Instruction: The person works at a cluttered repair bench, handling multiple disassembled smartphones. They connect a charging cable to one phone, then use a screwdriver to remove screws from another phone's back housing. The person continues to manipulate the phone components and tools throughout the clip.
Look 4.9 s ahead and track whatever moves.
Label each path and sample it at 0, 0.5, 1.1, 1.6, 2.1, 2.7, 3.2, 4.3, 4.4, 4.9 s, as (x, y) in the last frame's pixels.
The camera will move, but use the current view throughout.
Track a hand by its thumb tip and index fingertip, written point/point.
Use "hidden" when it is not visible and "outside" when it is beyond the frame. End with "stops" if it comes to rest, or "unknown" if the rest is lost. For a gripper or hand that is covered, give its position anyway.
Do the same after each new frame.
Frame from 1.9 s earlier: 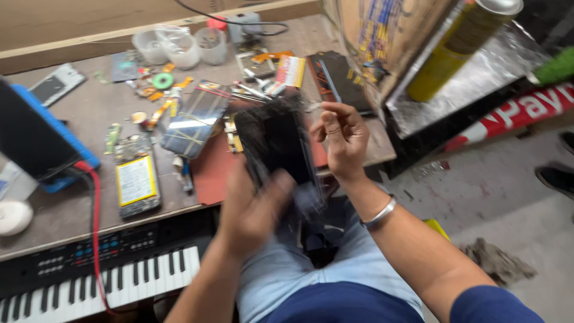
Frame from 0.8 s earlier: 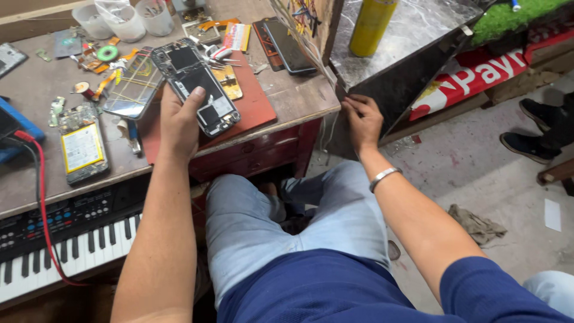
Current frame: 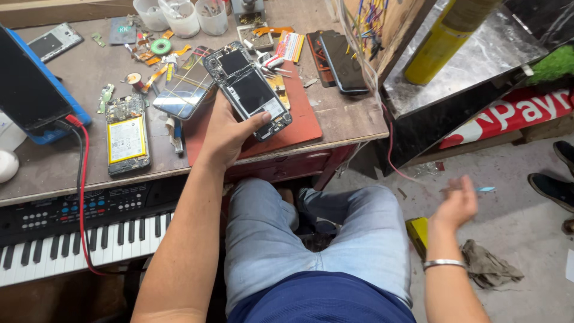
opened smartphone with exposed internals: (248, 91) (232, 63) (231, 63) (221, 67) (223, 67) (232, 78) (233, 75) (205, 108) (204, 109) (195, 107)
pink charging cable with blue plug: (399, 170) (351, 134) (342, 134) (335, 138) (338, 138) hidden hidden (364, 109) stops
left hand: (270, 115)/(250, 75) (252, 87)/(233, 51) (251, 85)/(234, 54) (240, 87)/(223, 56) (247, 91)/(225, 59) (243, 114)/(237, 79) (217, 108)/(205, 79) (193, 134)/(168, 88) (194, 132)/(170, 84) (185, 132)/(157, 83)
right hand: (464, 176)/(474, 158) (292, 133)/(279, 110) (267, 111)/(266, 106) (256, 114)/(257, 109) (259, 112)/(258, 109) (249, 117)/(259, 74) (250, 112)/(255, 66) (241, 127)/(214, 74) (240, 125)/(212, 73) (236, 124)/(224, 76)

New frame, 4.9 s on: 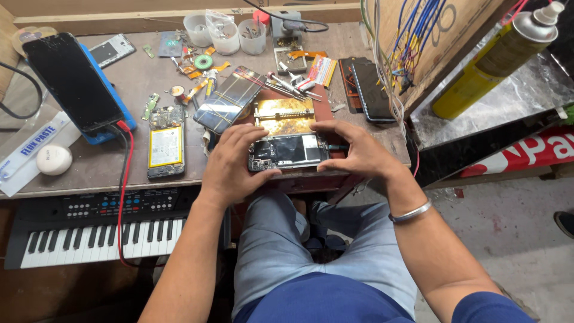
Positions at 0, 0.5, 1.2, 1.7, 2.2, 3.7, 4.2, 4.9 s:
opened smartphone with exposed internals: (289, 152) (290, 142) (288, 158) (285, 154) (281, 154) (217, 108) (214, 112) (215, 114)
left hand: (279, 173)/(264, 132) (281, 164)/(263, 117) (276, 182)/(252, 130) (273, 182)/(237, 116) (269, 182)/(229, 114) (202, 143)/(187, 101) stops
right hand: (321, 168)/(314, 124) (321, 150)/(319, 120) (321, 160)/(318, 132) (325, 151)/(321, 123) (321, 148)/(317, 121) (255, 138)/(247, 101) (253, 140)/(243, 105) (254, 142)/(244, 105)

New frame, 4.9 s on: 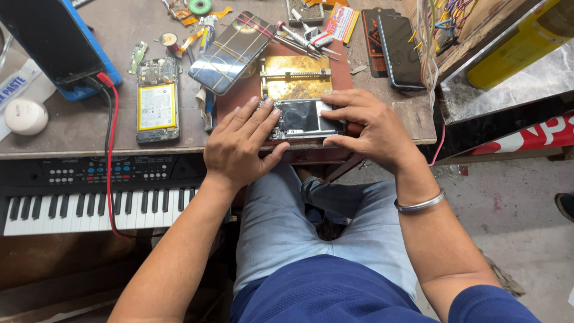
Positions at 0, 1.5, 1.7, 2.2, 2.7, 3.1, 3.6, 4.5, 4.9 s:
opened smartphone with exposed internals: (300, 119) (315, 135) (313, 135) (307, 133) (303, 129) (308, 131) (309, 133) (301, 128) (293, 127)
left hand: (286, 141)/(276, 110) (299, 153)/(291, 125) (298, 153)/(290, 125) (293, 150)/(284, 123) (288, 147)/(280, 121) (292, 149)/(284, 122) (294, 151)/(287, 124) unknown
right hand: (329, 143)/(324, 114) (338, 155)/(334, 129) (336, 156)/(333, 129) (332, 154)/(329, 127) (327, 151)/(325, 124) (330, 151)/(327, 125) (331, 152)/(328, 127) (324, 148)/(321, 123) (316, 147)/(313, 121)

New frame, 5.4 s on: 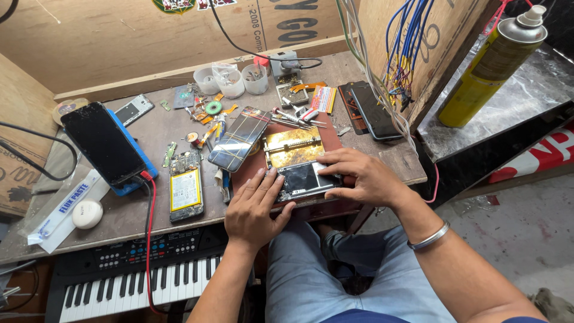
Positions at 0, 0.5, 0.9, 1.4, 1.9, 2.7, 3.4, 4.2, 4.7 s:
opened smartphone with exposed internals: (303, 180) (296, 184) (295, 185) (291, 187) (289, 188) (282, 189) stops
left hand: (292, 200)/(280, 176) (284, 206)/(272, 181) (283, 206)/(271, 181) (278, 209)/(267, 183) (277, 209)/(265, 183) unknown
right hand: (330, 196)/(320, 171) (322, 201)/(313, 175) (322, 201)/(313, 177) (317, 202)/(310, 179) (315, 203)/(306, 180) (309, 205)/(302, 181) (309, 204)/(301, 179) unknown

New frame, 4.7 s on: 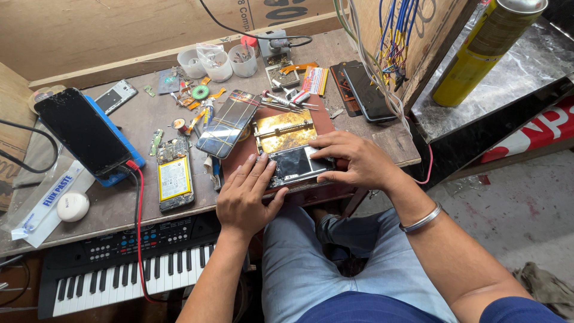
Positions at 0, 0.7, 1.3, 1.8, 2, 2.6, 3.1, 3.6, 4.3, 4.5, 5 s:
opened smartphone with exposed internals: (295, 165) (290, 180) (296, 187) (298, 188) (299, 189) (302, 195) (304, 199) (310, 200) (320, 195) (321, 197) (316, 198)
left hand: (284, 187)/(272, 162) (280, 200)/(267, 176) (288, 206)/(271, 181) (289, 208)/(272, 194) (288, 208)/(272, 195) (289, 217)/(274, 202) (290, 232)/(276, 218) (301, 260)/(287, 245) (317, 290)/(304, 274) (316, 288)/(303, 269) (301, 208)/(295, 199)
right hand: (322, 179)/(314, 156) (318, 194)/(310, 171) (323, 202)/(315, 179) (324, 204)/(316, 180) (324, 205)/(316, 181) (329, 209)/(321, 186) (331, 211)/(325, 190) (338, 212)/(332, 191) (349, 208)/(343, 186) (351, 209)/(345, 187) (347, 211)/(339, 189)

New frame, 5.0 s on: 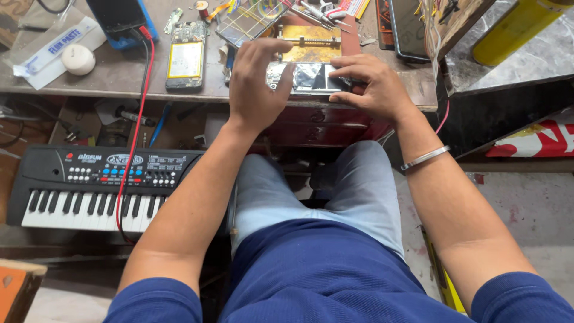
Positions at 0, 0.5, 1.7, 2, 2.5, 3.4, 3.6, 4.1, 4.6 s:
opened smartphone with exposed internals: (308, 78) (296, 66) (281, 44) (275, 46) (273, 45) (263, 49) (263, 50) (268, 63) (340, 56)
pink charging cable with blue plug: (445, 117) (445, 117) (445, 117) (445, 117) (445, 117) (445, 117) (445, 117) (445, 117) (426, 144)
left hand: (290, 66)/(286, 50) (240, 44)/(237, 36) (253, 37)/(247, 15) (239, 44)/(233, 21) (227, 49)/(225, 19) (225, 52)/(224, 36) (231, 57)/(227, 39) (232, 60)/(230, 43) (279, 32)/(277, 21)
right hand: (332, 99)/(332, 75) (326, 86)/(324, 59) (311, 74)/(310, 46) (304, 76)/(303, 46) (245, 109)/(235, 37) (351, 30)/(359, 0) (338, 40)/(346, 6) (297, 95)/(294, 42) (348, 103)/(373, 46)

